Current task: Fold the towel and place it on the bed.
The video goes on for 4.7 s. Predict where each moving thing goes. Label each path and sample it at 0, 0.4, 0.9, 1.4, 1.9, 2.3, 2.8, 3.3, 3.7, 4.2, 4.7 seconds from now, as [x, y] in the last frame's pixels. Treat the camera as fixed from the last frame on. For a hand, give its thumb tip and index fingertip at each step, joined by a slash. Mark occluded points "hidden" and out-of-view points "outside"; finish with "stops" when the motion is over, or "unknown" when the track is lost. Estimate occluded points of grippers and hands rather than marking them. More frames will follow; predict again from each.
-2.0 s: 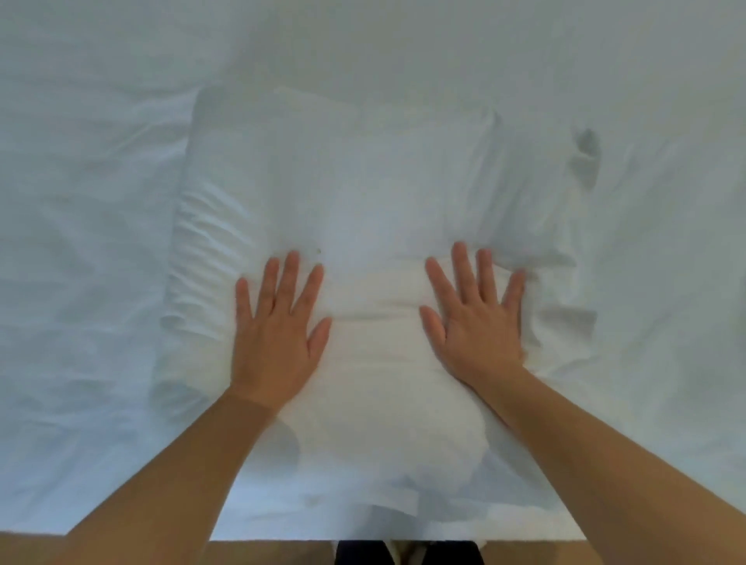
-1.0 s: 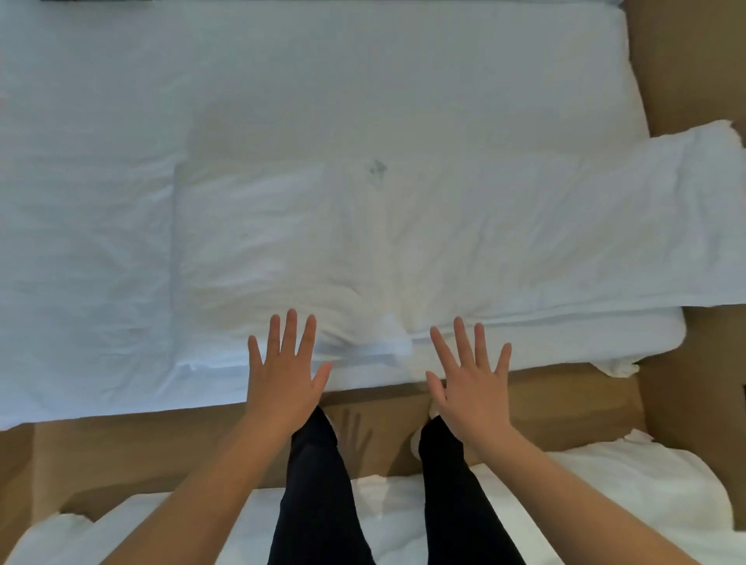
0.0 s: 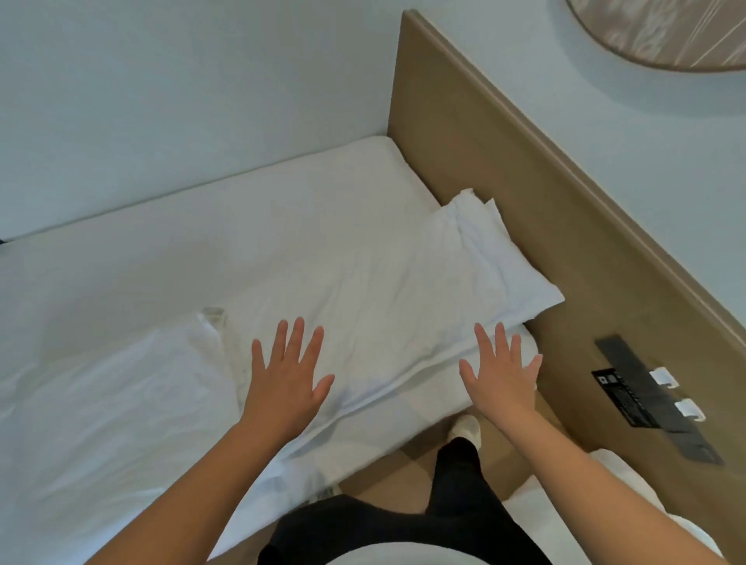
white duvet: [280, 350] [280, 350] [452, 272] [497, 276] [445, 283] [375, 298] [298, 348] [276, 355] [288, 348] [290, 340] [306, 331]
left hand: [333, 371]/[316, 325] [483, 302]/[466, 277] [524, 283]/[506, 269] [542, 229]/[503, 241] [459, 256]/[445, 251] [364, 298]/[358, 296] [297, 342]/[275, 361] [247, 350]/[232, 359] [230, 347]/[223, 345] [206, 300]/[194, 306] [227, 296]/[229, 304]
right hand: [460, 357]/[480, 322] [544, 287]/[563, 271] [549, 276]/[542, 297] [532, 275]/[534, 272] [468, 285]/[468, 281] [415, 282]/[421, 261] [336, 340]/[334, 316] [310, 350]/[308, 330] [334, 315]/[334, 296] [326, 274]/[328, 258] [368, 245]/[373, 250]

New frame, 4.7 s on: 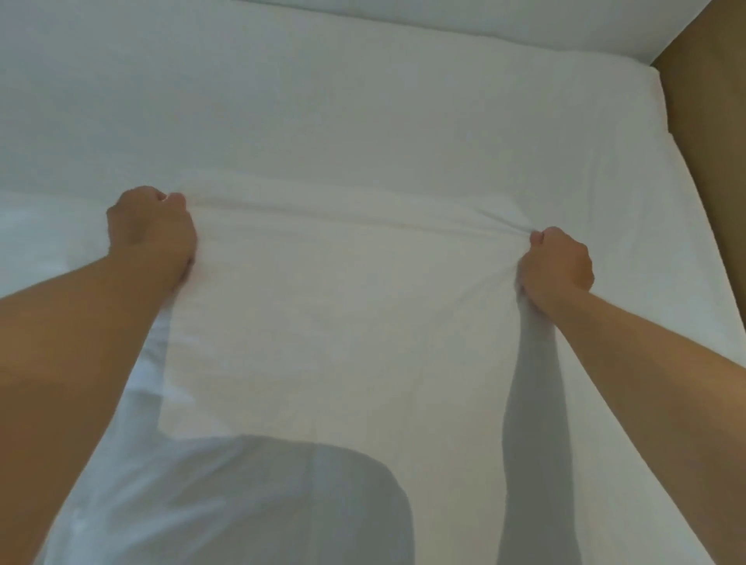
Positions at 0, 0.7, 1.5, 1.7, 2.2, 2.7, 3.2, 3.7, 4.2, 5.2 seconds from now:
white duvet: [315, 361] [310, 375] [291, 373] [311, 382] [312, 395] [312, 395] [312, 395] [312, 395] [190, 392] [58, 391]
left hand: [171, 189]/[176, 213] [148, 353]/[142, 384] [86, 543]/[105, 563] [101, 537]/[116, 556] [299, 392]/[286, 335] [343, 321]/[335, 257] [279, 391]/[264, 335] outside/[92, 521] [112, 329]/[111, 275] outside
right hand: [544, 230]/[542, 245] [543, 360]/[539, 385] [519, 511]/[514, 541] [605, 544]/outside [421, 403]/[427, 345] [382, 320]/[388, 264] [424, 380]/[438, 331] outside/[259, 483] [229, 328]/[241, 281] [4, 364]/[109, 320]

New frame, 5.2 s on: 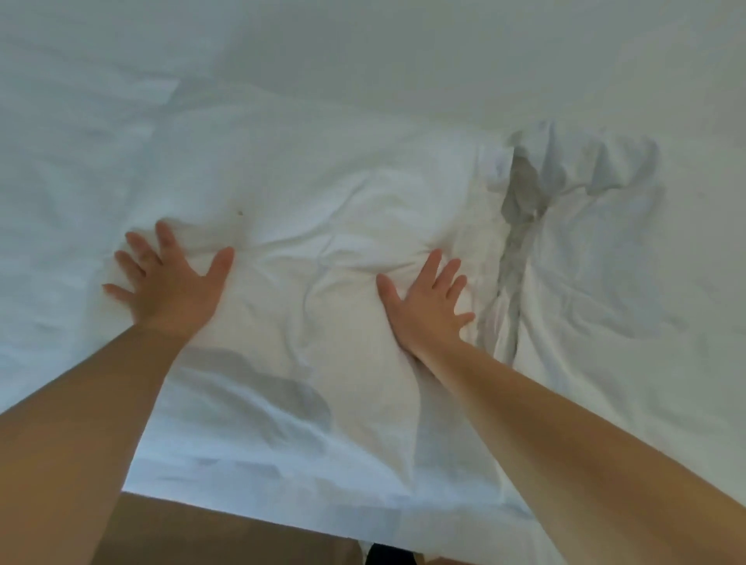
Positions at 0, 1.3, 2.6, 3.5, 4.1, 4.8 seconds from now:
white duvet: [396, 303] [560, 349] outside [705, 335] outside outside
right hand: [382, 275]/[439, 251] outside/[611, 96] outside outside outside outside

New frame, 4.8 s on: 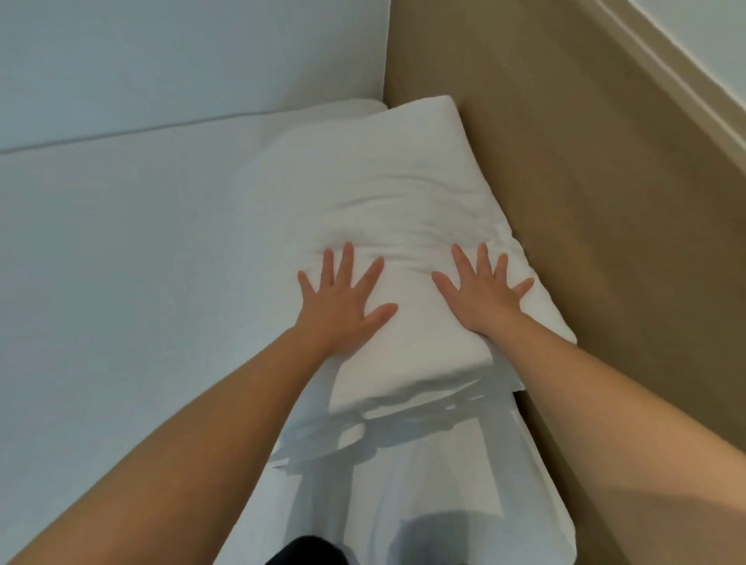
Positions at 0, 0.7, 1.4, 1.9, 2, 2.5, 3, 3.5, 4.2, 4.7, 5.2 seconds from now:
white duvet: [390, 274] [396, 276] [391, 281] [368, 276] [368, 276] [368, 276] [347, 281] [356, 266] [372, 273] [394, 271] [394, 271]
left hand: [391, 300]/[377, 253] [411, 191]/[410, 158] [399, 208]/[398, 181] [427, 201]/[444, 179] [427, 205]/[440, 179] [378, 213]/[400, 195] [364, 251]/[394, 223] [368, 275]/[401, 241] [391, 229]/[421, 216] [417, 260]/[455, 250] [460, 205]/[486, 192]
right hand: [433, 269]/[454, 242] [452, 260]/[476, 243] [426, 250]/[457, 233] [451, 281]/[491, 284] [463, 297]/[505, 307] [429, 319]/[482, 338] [380, 358]/[375, 377] [416, 331]/[449, 365] [420, 277]/[470, 278] [429, 305]/[476, 319] [467, 284]/[509, 288]

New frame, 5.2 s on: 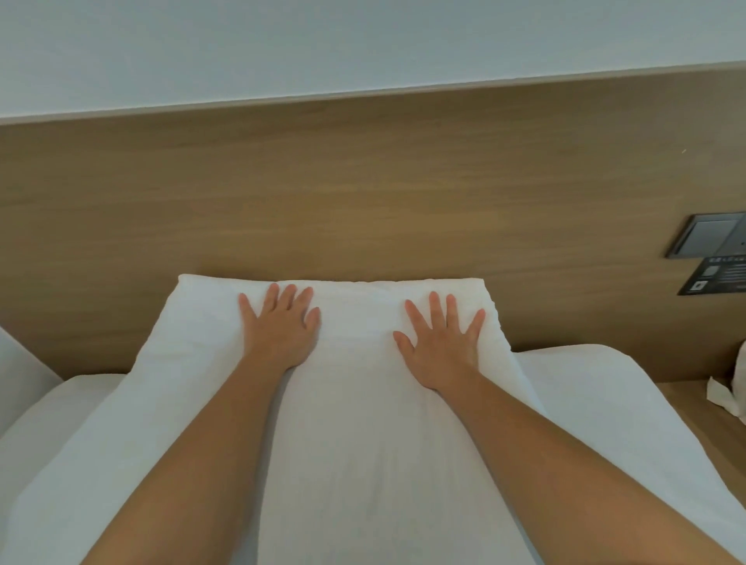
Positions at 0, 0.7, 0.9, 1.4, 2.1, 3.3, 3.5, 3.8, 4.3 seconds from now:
white duvet: [321, 419] [321, 419] [321, 419] [321, 419] [321, 419] [320, 460] [346, 449] [331, 452] [323, 463]
left hand: [311, 307]/[307, 287] [301, 309]/[294, 291] [323, 342]/[312, 327] [248, 365]/[233, 340] [391, 501]/[380, 433] [94, 477]/[55, 492] [106, 433]/[85, 433] [75, 488]/[78, 482] outside
right hand: [398, 329]/[411, 298] [403, 318]/[415, 292] [407, 341]/[419, 321] [402, 345]/[416, 314] [424, 507]/[431, 436] [535, 466]/[544, 476] [590, 465]/[580, 480] [582, 489]/[573, 483] [598, 523]/[573, 522]

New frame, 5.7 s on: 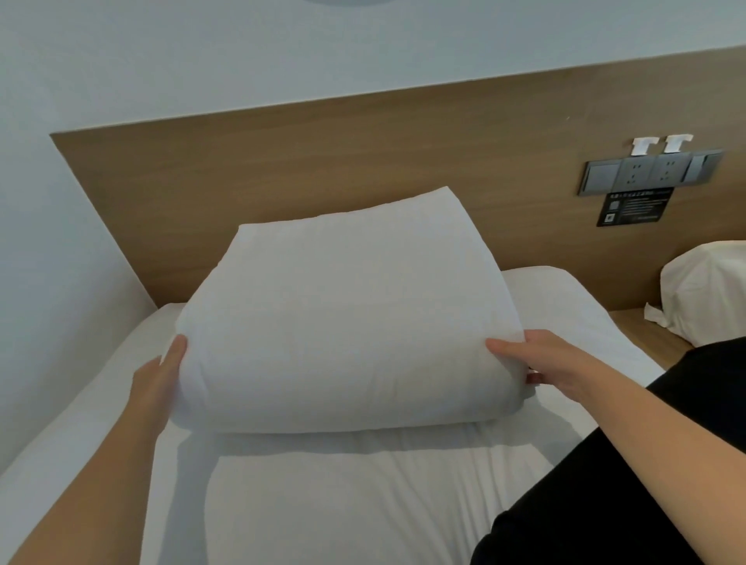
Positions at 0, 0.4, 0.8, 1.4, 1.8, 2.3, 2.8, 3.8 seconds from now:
left hand: [178, 331]/[177, 353] [161, 370]/[176, 387] [149, 390]/[171, 404] [226, 338]/[200, 323] [360, 294]/[352, 269] [432, 276]/[425, 256] [463, 276]/[452, 252] [465, 273]/[452, 247]
right hand: [484, 340]/[492, 342] [488, 394]/[493, 374] [500, 399]/[504, 378] [468, 322]/[487, 280] [427, 280]/[436, 255] [467, 291]/[480, 282] [482, 292]/[489, 273] [480, 275]/[477, 254]

